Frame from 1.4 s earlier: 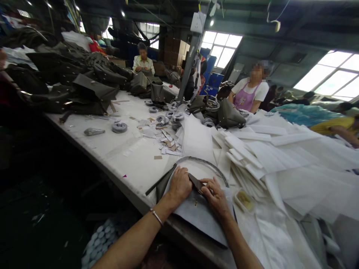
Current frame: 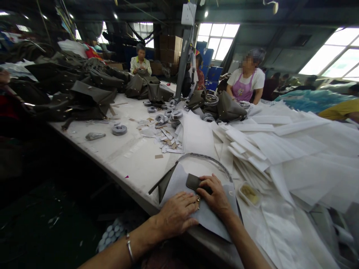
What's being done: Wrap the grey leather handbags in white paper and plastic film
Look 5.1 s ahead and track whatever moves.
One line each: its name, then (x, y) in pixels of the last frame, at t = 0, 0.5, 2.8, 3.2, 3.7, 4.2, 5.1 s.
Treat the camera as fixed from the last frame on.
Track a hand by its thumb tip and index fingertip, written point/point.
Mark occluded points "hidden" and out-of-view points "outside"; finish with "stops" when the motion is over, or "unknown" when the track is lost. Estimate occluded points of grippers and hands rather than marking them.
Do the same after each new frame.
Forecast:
white foam strip: hidden hidden (243, 132) (201, 195) (202, 199) (197, 196) (200, 199)
right hand: (199, 188)/(201, 188) (197, 200)/(196, 203) (257, 144)/(252, 142) (214, 195)/(209, 191) (216, 199)/(209, 194) (215, 200)/(206, 193) (199, 226)/(195, 195)

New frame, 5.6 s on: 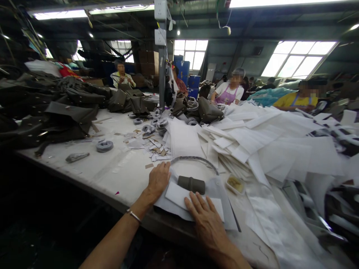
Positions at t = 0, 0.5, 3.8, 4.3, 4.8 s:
left hand: (170, 172)/(172, 165) (185, 203)/(189, 191) (192, 212)/(202, 205) (187, 211)/(202, 205) unknown

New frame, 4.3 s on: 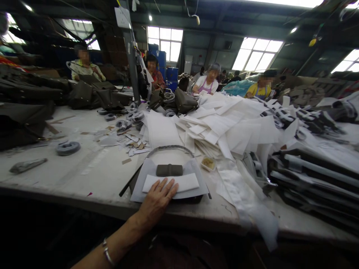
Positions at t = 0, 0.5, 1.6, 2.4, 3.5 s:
white foam strip: (171, 183) hidden (169, 183) (169, 183) (158, 186)
long plastic-wrapped strap: hidden (177, 214) (168, 204) (169, 200) (153, 202)

